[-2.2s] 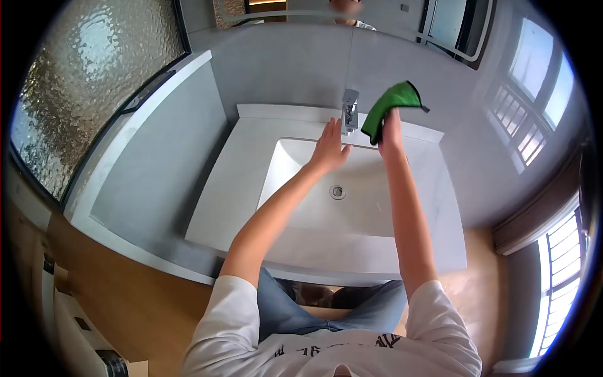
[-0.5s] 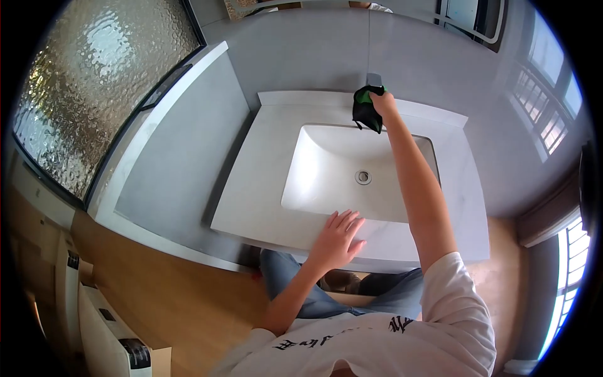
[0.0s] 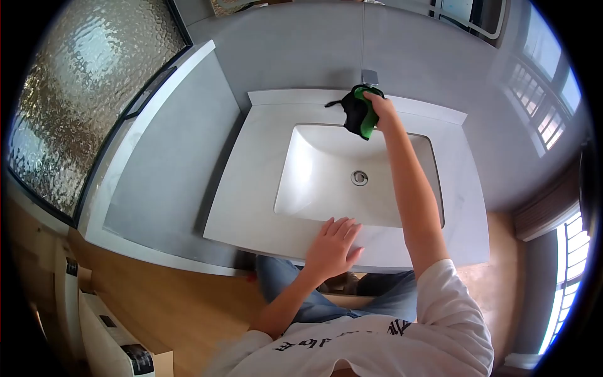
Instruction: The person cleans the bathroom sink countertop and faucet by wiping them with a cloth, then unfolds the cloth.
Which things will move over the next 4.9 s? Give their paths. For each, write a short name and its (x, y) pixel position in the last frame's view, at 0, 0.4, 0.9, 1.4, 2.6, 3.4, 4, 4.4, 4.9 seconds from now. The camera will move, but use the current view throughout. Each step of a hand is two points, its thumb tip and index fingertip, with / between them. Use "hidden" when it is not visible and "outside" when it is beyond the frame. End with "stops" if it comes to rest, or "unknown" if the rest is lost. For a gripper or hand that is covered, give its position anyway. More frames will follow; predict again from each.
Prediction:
green and black cleaning cloth: (361, 111) (365, 112) (363, 104) (365, 121) (473, 184) (466, 167) (466, 233) (465, 164) (459, 199)
right hand: (364, 92)/(365, 98) (362, 92)/(358, 100) (361, 85)/(360, 92) (364, 95)/(363, 105) (468, 181)/(474, 181) (454, 161)/(459, 153) (464, 235)/(466, 224) (453, 162)/(459, 156) (476, 197)/(485, 192)

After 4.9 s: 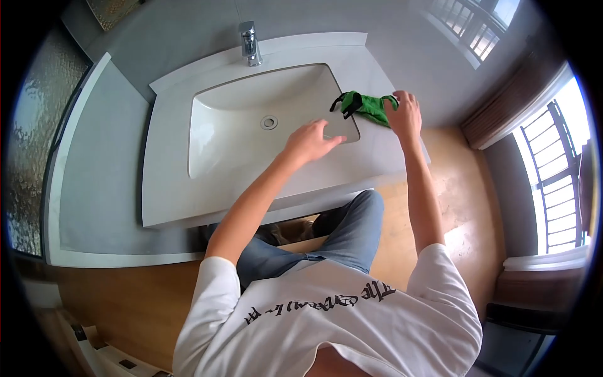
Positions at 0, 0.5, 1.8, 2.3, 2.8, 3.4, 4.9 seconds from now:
green and black cleaning cloth: (369, 107) (371, 111) (379, 124) (381, 124) (380, 131) (380, 127) (360, 62)
left hand: (341, 140)/(323, 124) (350, 101)/(340, 111) (358, 114)/(339, 104) (359, 116)/(352, 114) (361, 128)/(358, 117) (373, 147)/(376, 128) (364, 172)/(355, 146)
right hand: (387, 101)/(397, 94) (389, 109)/(398, 109) (406, 104)/(410, 105) (410, 112)/(412, 106) (404, 111)/(406, 100) (406, 104)/(406, 96) (351, 55)/(365, 50)

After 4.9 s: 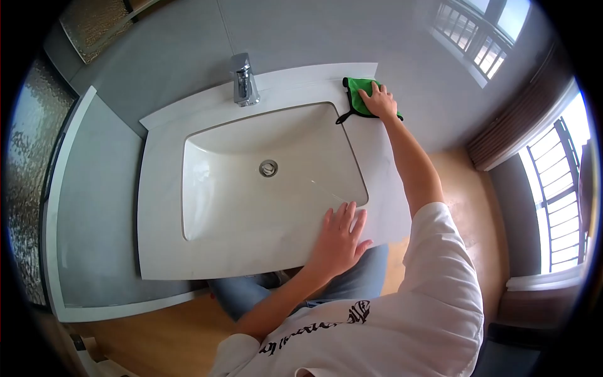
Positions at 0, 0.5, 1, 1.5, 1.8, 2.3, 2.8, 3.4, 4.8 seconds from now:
green and black cleaning cloth: (368, 98) (413, 216) (382, 179) (353, 102) (363, 134) (380, 225) (331, 249) (233, 265) (160, 214)
left hand: (371, 242)/(363, 213) (365, 241)/(362, 212) (361, 242)/(361, 213) (363, 241)/(359, 214) (359, 239)/(356, 213) (358, 247)/(364, 233) (305, 280)/(304, 270) (256, 277)/(238, 260) (180, 203)/(167, 187)
right hand: (360, 91)/(375, 83) (403, 211)/(419, 187) (365, 180)/(378, 150) (330, 98)/(342, 81) (343, 135)/(353, 110) (366, 229)/(383, 204) (313, 265)/(322, 228) (256, 258)/(245, 235) (299, 226)/(298, 212)

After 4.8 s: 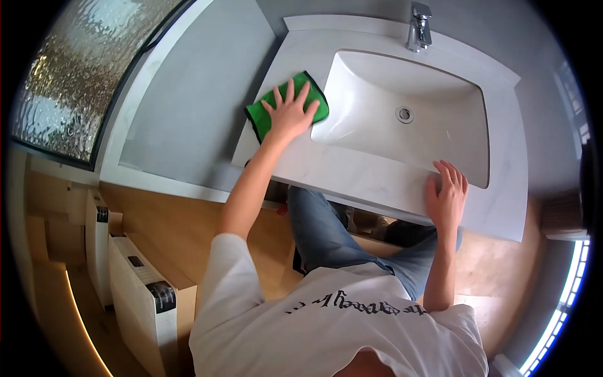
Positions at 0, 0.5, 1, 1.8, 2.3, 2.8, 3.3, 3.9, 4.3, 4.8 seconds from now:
green and black cleaning cloth: (286, 107) (287, 102) (273, 150) (300, 48) (392, 56) (378, 60) (455, 80) (487, 107) (498, 173) (495, 94)
left hand: (317, 104)/(305, 84) (314, 99)/(305, 79) (302, 154)/(290, 126) (317, 33)/(298, 30) (419, 55)/(402, 40) (397, 65)/(390, 45) (471, 88)/(472, 71) (505, 121)/(509, 118) (505, 197)/(508, 199) (515, 104)/(513, 96)
right hand: (434, 177)/(439, 164) (434, 180)/(439, 169) (435, 179)/(438, 168) (434, 177)/(436, 167) (433, 178)/(437, 169) (436, 178)/(441, 168) (437, 179)/(441, 169) (466, 180)/(469, 173) (541, 171)/(544, 166) (528, 166)/(522, 173)

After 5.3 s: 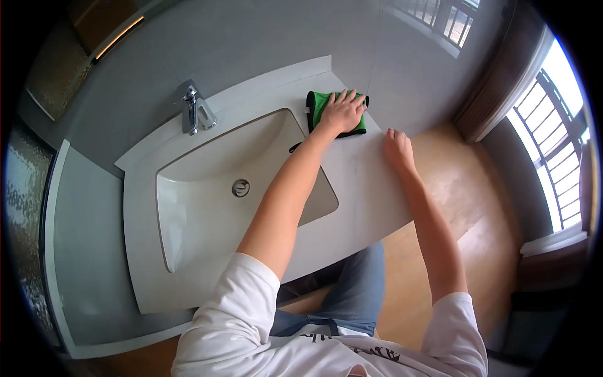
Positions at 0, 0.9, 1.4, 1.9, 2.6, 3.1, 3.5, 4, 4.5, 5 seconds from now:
green and black cleaning cloth: (336, 114) (246, 277) (170, 297) (165, 302) (147, 201) (148, 213) (157, 274) (148, 195) (151, 250) (231, 283)
left hand: (364, 106)/(363, 94) (275, 288)/(266, 262) (178, 287)/(164, 272) (177, 294)/(163, 278) (161, 191)/(152, 171) (161, 205)/(151, 183) (167, 264)/(152, 242) (160, 184)/(149, 167) (162, 239)/(153, 219) (265, 286)/(247, 256)

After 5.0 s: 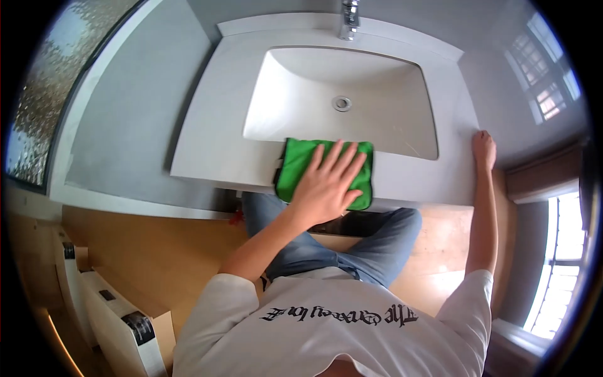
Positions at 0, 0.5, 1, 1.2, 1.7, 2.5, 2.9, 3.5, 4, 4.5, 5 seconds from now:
green and black cleaning cloth: (325, 173) (443, 185) (442, 151) (443, 108) (434, 76) (444, 175) (313, 185) (212, 114) (230, 84) (246, 60) (321, 46)
left hand: (358, 191)/(362, 154) (460, 208)/(469, 182) (462, 157)/(466, 138) (460, 112)/(460, 96) (449, 78)/(439, 63) (448, 202)/(459, 174) (340, 220)/(332, 182) (237, 102)/(222, 88) unknown

